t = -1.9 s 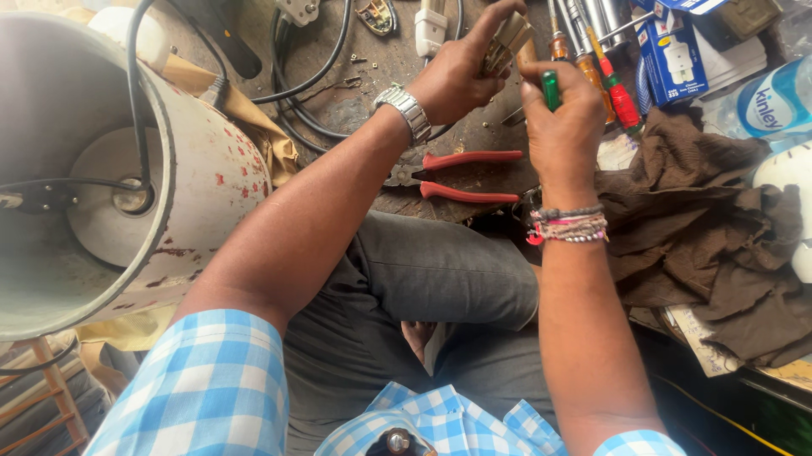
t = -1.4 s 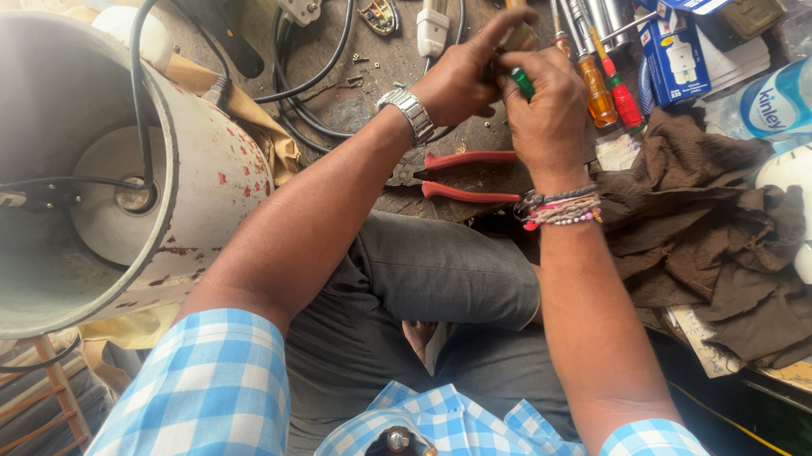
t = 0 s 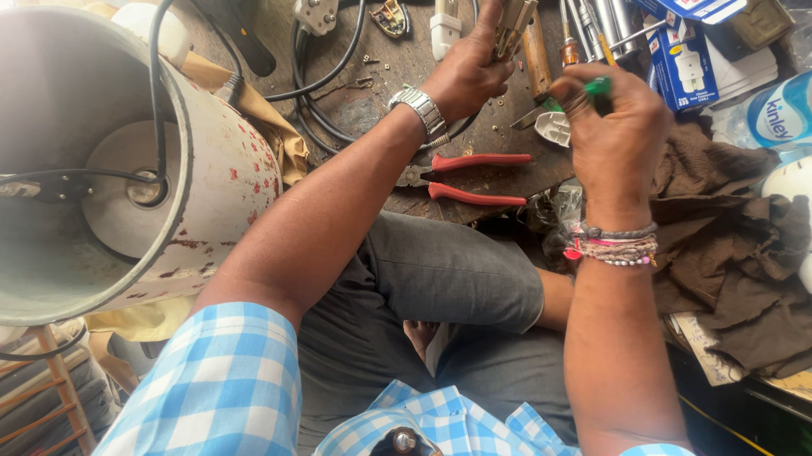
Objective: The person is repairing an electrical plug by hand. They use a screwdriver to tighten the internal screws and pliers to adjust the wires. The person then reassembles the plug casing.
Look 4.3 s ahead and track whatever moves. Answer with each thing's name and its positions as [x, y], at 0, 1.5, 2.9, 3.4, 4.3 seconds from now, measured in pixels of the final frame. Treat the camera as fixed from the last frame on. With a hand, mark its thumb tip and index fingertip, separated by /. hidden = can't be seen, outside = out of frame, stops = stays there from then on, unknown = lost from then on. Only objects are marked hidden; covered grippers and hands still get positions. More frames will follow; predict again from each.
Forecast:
open beige plug connector: [511, 28] [498, 43] [504, 41] [492, 52] [518, 48]
small green screwdriver: [594, 89] [553, 77] [523, 103] [521, 100] [522, 109]
left hand: [512, 66]/outside [502, 17]/outside [510, 31]/outside [488, 27]/[499, 12] [498, 71]/[506, 61]
right hand: [554, 84]/[567, 79] [509, 68]/[520, 54] [484, 92]/[494, 87] [487, 96]/[490, 88] [488, 100]/[499, 92]

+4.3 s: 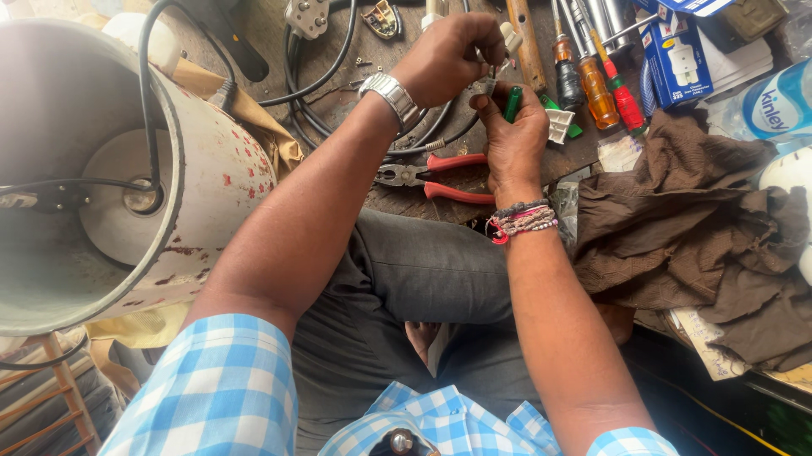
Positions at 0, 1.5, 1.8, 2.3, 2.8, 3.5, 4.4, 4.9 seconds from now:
open beige plug connector: [505, 43] [510, 50] [510, 45] [499, 70] [514, 54] [496, 55] [490, 68] [497, 72]
small green screwdriver: [511, 105] [500, 102] [506, 98] [536, 87] [535, 80] [517, 84] [524, 92] [523, 90]
left hand: [486, 67]/[494, 57] [498, 43]/[494, 53] [498, 41]/[493, 46] [504, 67]/[505, 63] [497, 62]/[493, 62] [496, 34]/[513, 25] [485, 75]/[490, 68] [493, 59]/[469, 95]
right hand: [477, 97]/[488, 88] [471, 89]/[470, 102] [482, 88]/[490, 89] [507, 73]/[500, 75] [514, 72]/[513, 67] [491, 82]/[493, 80] [498, 78]/[497, 83] [495, 77]/[497, 83]

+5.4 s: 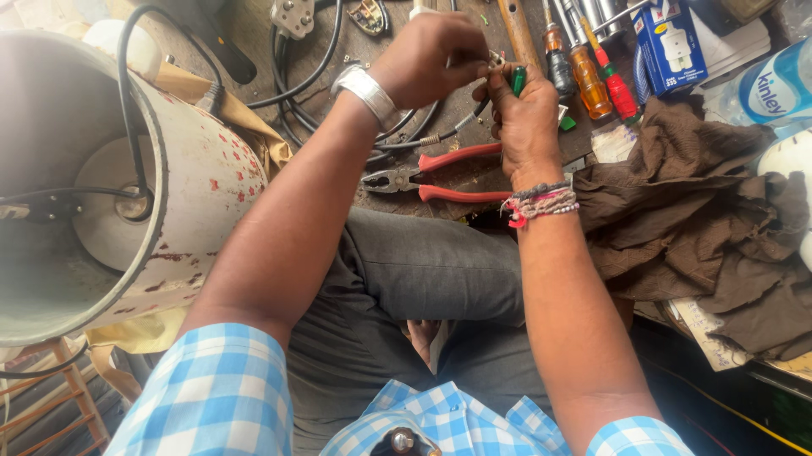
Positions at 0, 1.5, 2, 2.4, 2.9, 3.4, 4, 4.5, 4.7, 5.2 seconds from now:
open beige plug connector: [492, 61] [477, 45] [476, 42] [477, 35] [474, 29] [465, 21] [471, 26] [466, 44] stops
small green screwdriver: [518, 84] [512, 65] [511, 62] [513, 63] [505, 63] [511, 53] [509, 50] [509, 45] [532, 38] [518, 42]
black power cable: [457, 128] [455, 126] [455, 126] [455, 123] [451, 122] [448, 118] [442, 121] [417, 136] stops
left hand: [484, 70]/[481, 56] [465, 41]/outside [459, 36]/outside [458, 33]/outside [459, 45]/outside [449, 37]/outside [481, 72]/outside [481, 80]/outside stops
right hand: [490, 71]/[489, 79] [478, 74]/[487, 75] [478, 70]/[484, 72] [480, 62]/[485, 68] [479, 56]/[488, 63] [476, 58]/[481, 50] [475, 62]/[479, 55] [491, 54]/[493, 45] [514, 41]/[519, 27] [517, 39]/[532, 7]

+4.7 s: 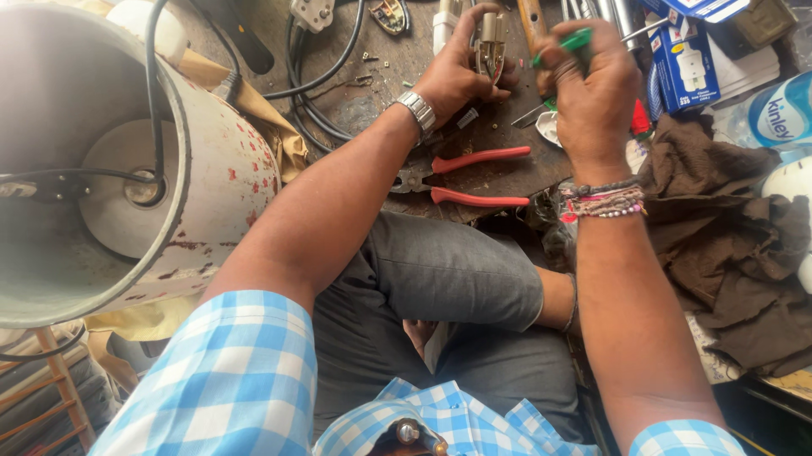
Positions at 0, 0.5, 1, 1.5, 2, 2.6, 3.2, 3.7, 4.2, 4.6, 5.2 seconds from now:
small green screwdriver: [562, 47] [547, 51] [541, 56] [528, 51] [529, 42] [528, 43] [535, 39] [526, 44] [543, 42] [648, 107] [631, 223]
long red-handled screwdriver: [639, 115] [639, 115] [639, 115] [639, 115] [639, 115] [639, 115] [639, 115] [639, 115] [639, 115] [625, 81] [573, 159]
right hand: [545, 49]/[550, 36] [546, 47]/[564, 17] [536, 56]/[547, 27] [531, 49]/[523, 36] [524, 20]/outside [512, 33]/outside [527, 31]/outside [514, 39]/[505, 22] [523, 29]/outside [632, 117]/[646, 94] [606, 224]/[601, 196]

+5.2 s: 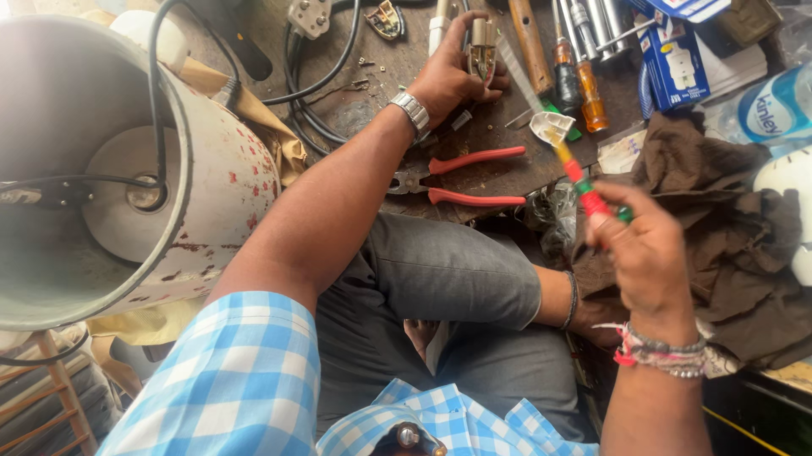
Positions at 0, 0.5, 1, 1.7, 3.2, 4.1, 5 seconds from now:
open beige plug connector: [481, 51] [477, 50] [483, 42] [477, 27] [488, 23] stops
small green screwdriver: [622, 215] [587, 210] [506, 232] [495, 213] [514, 111] [516, 40] [502, 37]
long red-handled screwdriver: [563, 155] [530, 154] [485, 171] [473, 167] [483, 164] stops
black power cable: [428, 141] [425, 138] [418, 133] [415, 129] [331, 131] stops
left hand: [487, 90]/[482, 12] [484, 92]/[479, 11] [480, 87]/[485, 5] [484, 72]/outside [501, 49]/outside stops
right hand: [597, 218]/[592, 190] [567, 221]/[569, 189] [478, 230]/[499, 196] [466, 212]/[489, 192] [499, 120]/[512, 103] [520, 40]/[522, 28] [510, 32]/[519, 32]

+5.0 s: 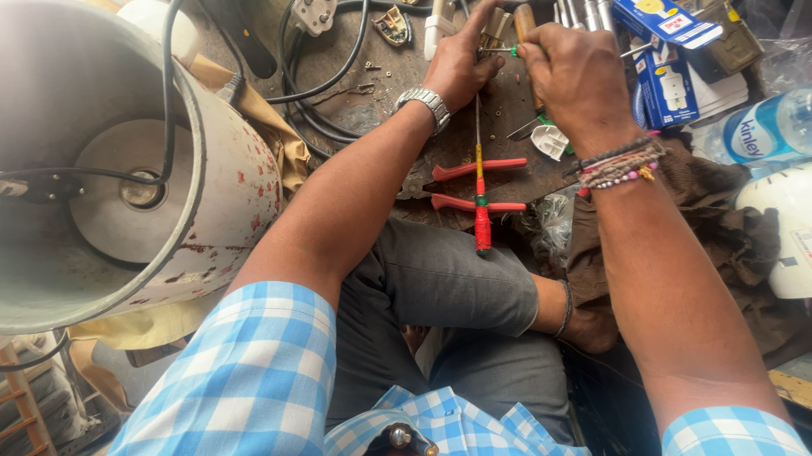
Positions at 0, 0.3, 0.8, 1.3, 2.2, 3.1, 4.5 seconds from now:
right hand: [521, 47]/[529, 47] [516, 44]/[534, 33] [514, 44]/[534, 30] [516, 49]/[533, 40] [520, 54]/[528, 38] [512, 57]/[523, 44] [517, 31]/[518, 66]

